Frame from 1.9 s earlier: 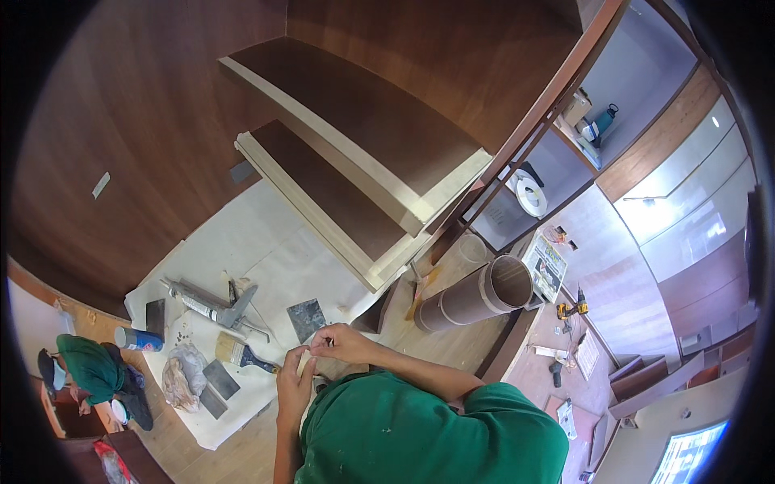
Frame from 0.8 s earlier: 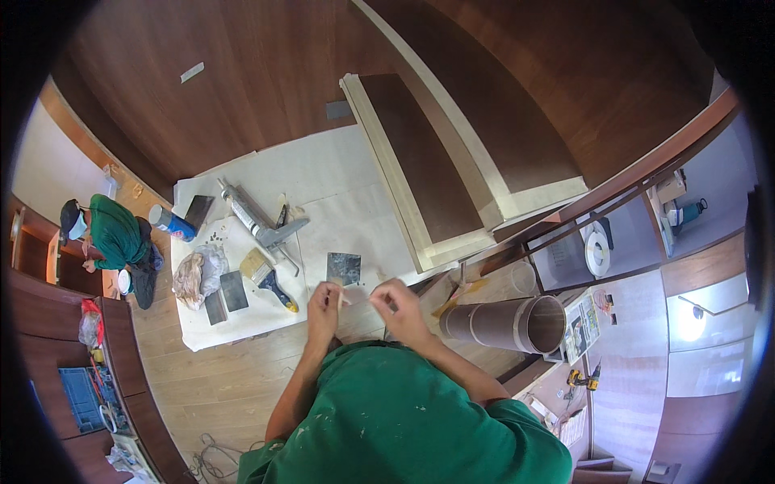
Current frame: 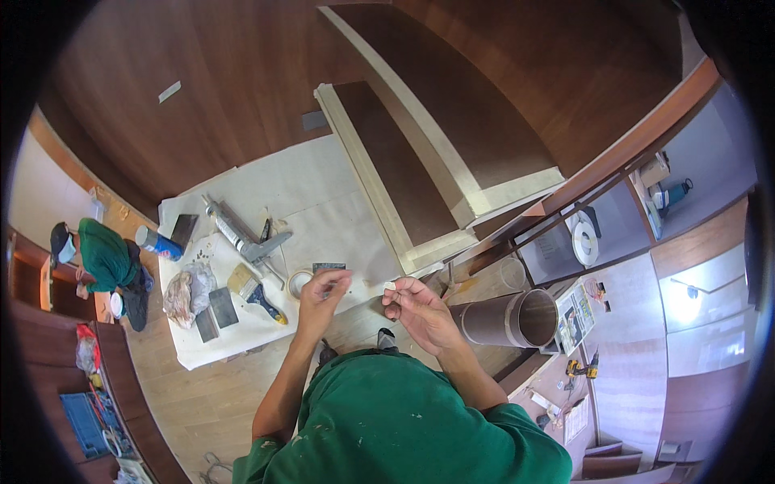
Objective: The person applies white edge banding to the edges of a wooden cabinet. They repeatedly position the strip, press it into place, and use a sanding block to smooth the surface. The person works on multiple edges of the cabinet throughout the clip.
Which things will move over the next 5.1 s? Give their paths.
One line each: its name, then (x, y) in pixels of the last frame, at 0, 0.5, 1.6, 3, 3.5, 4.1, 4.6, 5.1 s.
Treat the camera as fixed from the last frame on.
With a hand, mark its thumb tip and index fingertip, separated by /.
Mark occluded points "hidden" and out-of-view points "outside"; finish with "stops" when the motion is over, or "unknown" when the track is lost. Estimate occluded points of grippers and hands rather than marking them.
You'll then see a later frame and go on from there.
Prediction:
short piece of masking tape: (389, 286) (378, 287) (432, 273) (459, 222) stops
left hand: (348, 281)/(350, 275) (368, 282)/(370, 279) (413, 269)/(411, 265) (452, 241)/(443, 223) (450, 240)/(442, 223) (451, 237)/(443, 223) (451, 235)/(442, 224) (446, 231)/(440, 223)
right hand: (406, 297)/(394, 286) (402, 300)/(392, 284) (440, 277)/(448, 257) (466, 228)/(470, 222) (462, 230)/(468, 222) (459, 227)/(467, 222) stops

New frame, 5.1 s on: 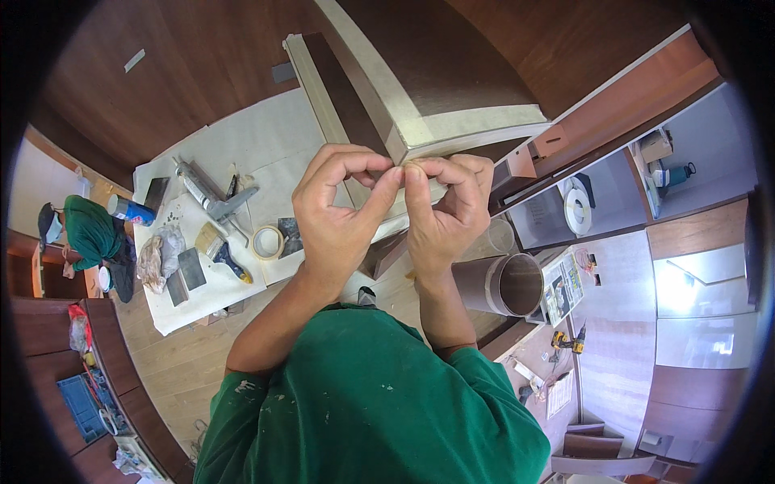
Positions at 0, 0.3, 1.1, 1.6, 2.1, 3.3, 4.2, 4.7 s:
roll of masking tape: (268, 242) (268, 242) (268, 242) (268, 242) hidden (257, 237) (248, 221) (279, 239)
short piece of masking tape: (401, 162) (400, 162) (390, 151) (382, 156) (387, 151) hidden hidden hidden
left hand: (391, 174)/(382, 164) (392, 176)/(381, 165) (393, 160)/(367, 156) (396, 166)/(360, 157) (406, 154)/(355, 155) (237, 232)/(237, 224) (249, 214)/(264, 203) (279, 239)/(282, 231)
right hand: (401, 171)/(417, 166) (397, 172)/(417, 166) (431, 169)/(455, 158) (410, 197)/(431, 188) (441, 158)/(493, 128) (285, 260)/(299, 263) (266, 255)/(278, 246) (285, 276)/(302, 245)

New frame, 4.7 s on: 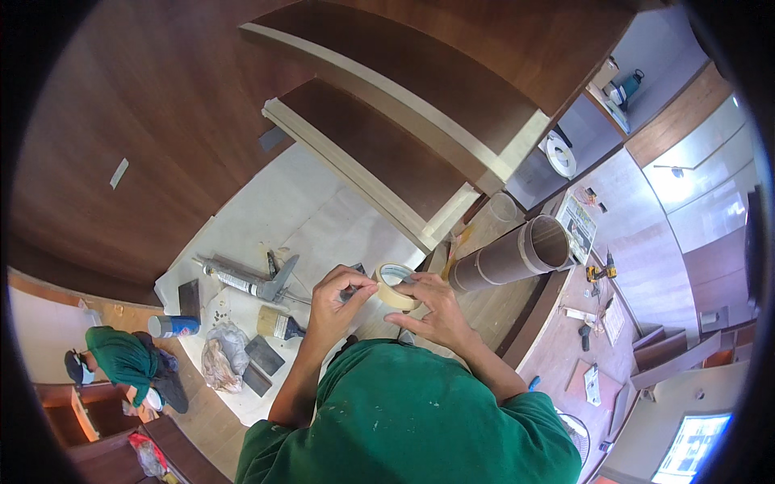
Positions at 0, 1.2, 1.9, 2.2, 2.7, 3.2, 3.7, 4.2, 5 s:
roll of masking tape: (397, 287) (383, 317) (411, 315) (410, 306) (411, 302) (423, 300) (428, 301) (428, 305) (466, 304)
left hand: (373, 289)/(372, 281) (379, 308)/(375, 307) (333, 289)/(332, 287) (346, 289)/(338, 293) (338, 292)/(330, 297) (330, 296)/(325, 287) (334, 289)/(332, 291) (307, 266)/(301, 266) (421, 217)/(369, 156)
right hand: (391, 317)/(395, 286) (390, 313)/(392, 312) (412, 305)/(412, 304) (417, 302)/(415, 299) (418, 296)/(417, 293) (427, 296)/(427, 293) (435, 292)/(435, 290) (434, 291)/(434, 289) (471, 293)/(472, 292)

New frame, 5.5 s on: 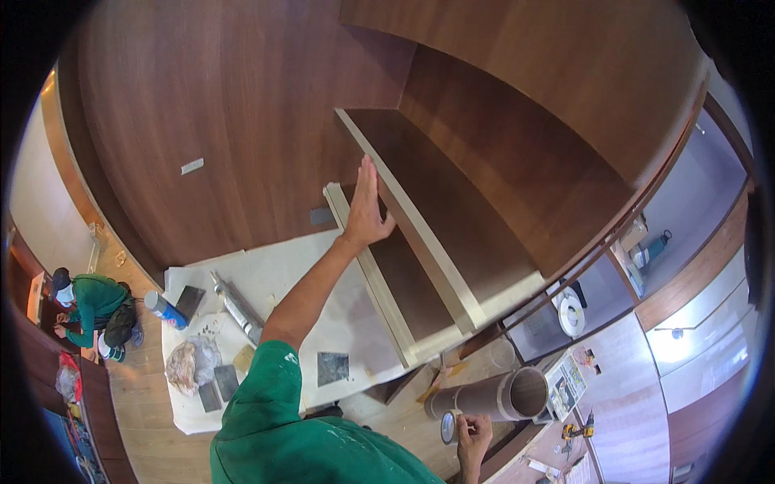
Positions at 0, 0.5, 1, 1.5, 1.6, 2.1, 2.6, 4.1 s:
roll of masking tape: (451, 426) (430, 407) (436, 400) (414, 381) (417, 379) (417, 364) (425, 369) (464, 357)
left hand: (393, 207)/(373, 163) (349, 150)/(336, 111) (347, 155)/(341, 124) (408, 331)/(417, 313) (415, 363)/(424, 346) (409, 373)/(412, 359) (414, 368)/(414, 364) (336, 121)/(338, 125)
right hand: (460, 418)/(461, 420) (444, 398)/(447, 398) (450, 390)/(452, 389) (427, 376)/(428, 372) (423, 373)/(425, 368) (414, 374)/(416, 362) (413, 377)/(440, 355) (441, 384)/(455, 351)

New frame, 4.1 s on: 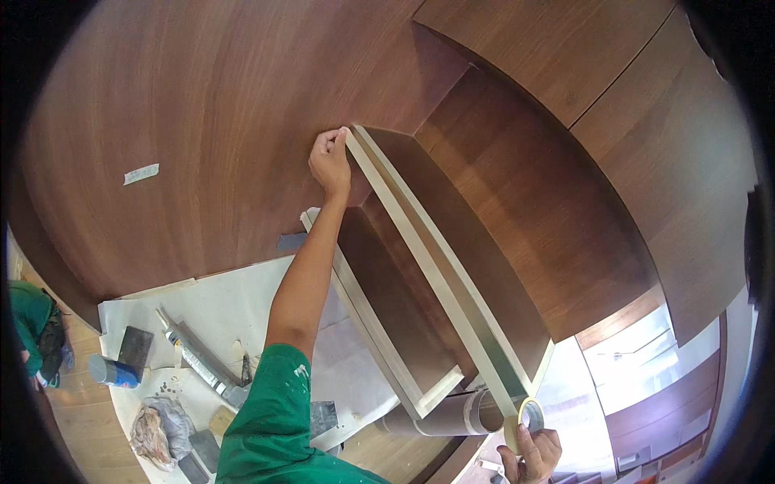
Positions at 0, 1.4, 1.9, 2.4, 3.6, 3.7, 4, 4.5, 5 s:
left hand: (343, 131)/(341, 136) (350, 125)/(347, 130) (348, 127)/(343, 125) (357, 135)/(351, 123) (406, 196)/(401, 197) stops
right hand: (502, 445)/(520, 422) (500, 445)/(520, 421) (493, 448)/(519, 422) (513, 441)/(537, 401) (524, 431)/(527, 412) stops

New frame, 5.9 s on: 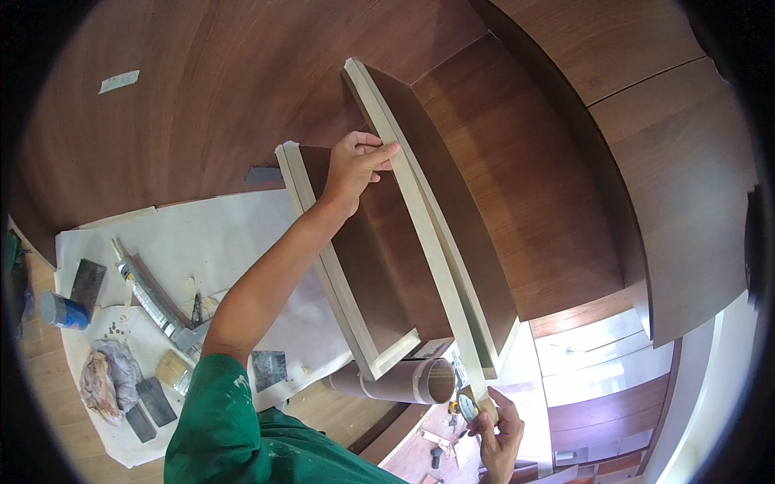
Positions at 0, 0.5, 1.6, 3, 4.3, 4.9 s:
left hand: (400, 144)/(382, 144) (387, 144)/(378, 145) (376, 129)/(375, 146) (367, 90)/(361, 102) (369, 91)/(360, 107) (363, 91)/(334, 68)

